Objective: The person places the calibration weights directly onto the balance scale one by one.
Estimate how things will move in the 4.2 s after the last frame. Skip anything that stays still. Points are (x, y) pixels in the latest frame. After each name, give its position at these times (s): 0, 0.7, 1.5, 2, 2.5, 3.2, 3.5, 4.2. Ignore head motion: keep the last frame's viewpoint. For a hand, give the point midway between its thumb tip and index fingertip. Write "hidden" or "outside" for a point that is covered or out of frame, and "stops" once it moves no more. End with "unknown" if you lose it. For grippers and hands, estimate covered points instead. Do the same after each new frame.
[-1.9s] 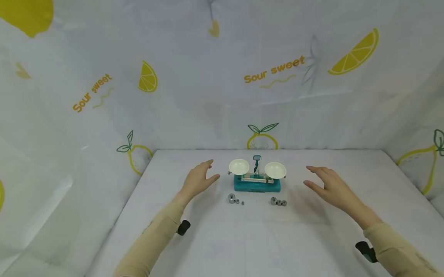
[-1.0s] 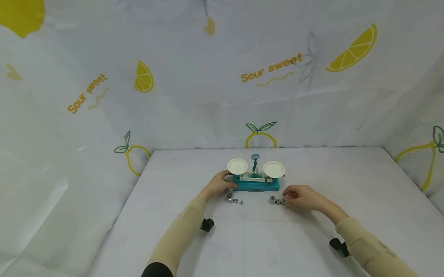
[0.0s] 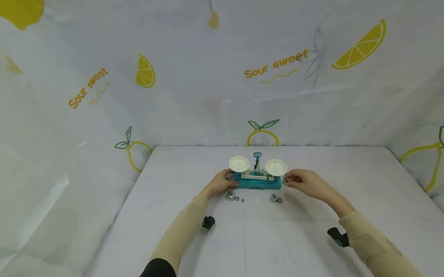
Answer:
small steel calibration weight: (286, 181) (273, 164) stops
small steel calibration weight: (280, 200) (280, 200) (280, 200) (280, 200) (279, 199) (284, 190) (285, 177) (279, 163)
right hand: (291, 182) (278, 167) (287, 181) (287, 196) (285, 201) (289, 192) (290, 180) (286, 166)

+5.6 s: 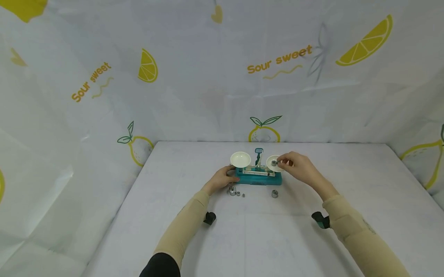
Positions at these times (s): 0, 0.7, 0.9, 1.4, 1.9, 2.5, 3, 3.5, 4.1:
medium steel calibration weight: (275, 194) (275, 194) (275, 194) (276, 192) (277, 190) (280, 168) (279, 164) stops
right hand: (284, 164) (280, 186) (279, 190) (279, 196) (282, 194) (284, 172) (284, 167) (282, 167) (285, 164)

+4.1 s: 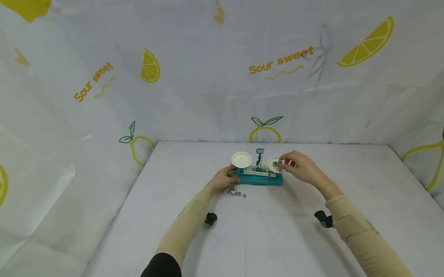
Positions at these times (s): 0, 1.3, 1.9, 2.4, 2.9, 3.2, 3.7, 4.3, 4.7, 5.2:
large steel calibration weight: (233, 192) (233, 192) (233, 192) (233, 192) (233, 192) (233, 191) (233, 189) (230, 186) (230, 176) (237, 160)
left hand: (244, 173) (244, 173) (244, 173) (243, 173) (242, 182) (242, 188) (240, 192) (237, 188) (237, 178) (243, 161)
right hand: (286, 164) (290, 174) stops

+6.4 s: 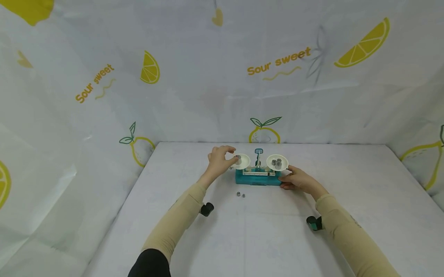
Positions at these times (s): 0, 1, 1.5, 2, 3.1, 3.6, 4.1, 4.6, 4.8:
little steel calibration weight: (239, 194) (239, 194) (238, 194) (239, 194) (236, 164) stops
left hand: (242, 155) (245, 186) (244, 192) (244, 193) (241, 164) (244, 165) (245, 165) (246, 180) (249, 189)

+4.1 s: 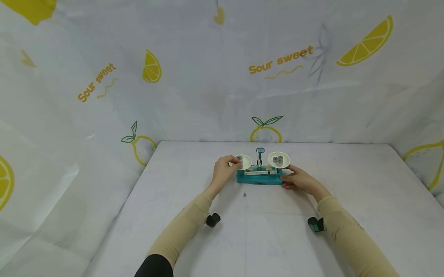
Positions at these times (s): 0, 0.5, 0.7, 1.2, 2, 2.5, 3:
tiny steel calibration weight: (245, 195) (245, 195) (245, 195) (244, 193) (242, 166) (247, 160) (247, 161)
left hand: (246, 164) (247, 179) (250, 188) (251, 195) (247, 168) (253, 160) (252, 162)

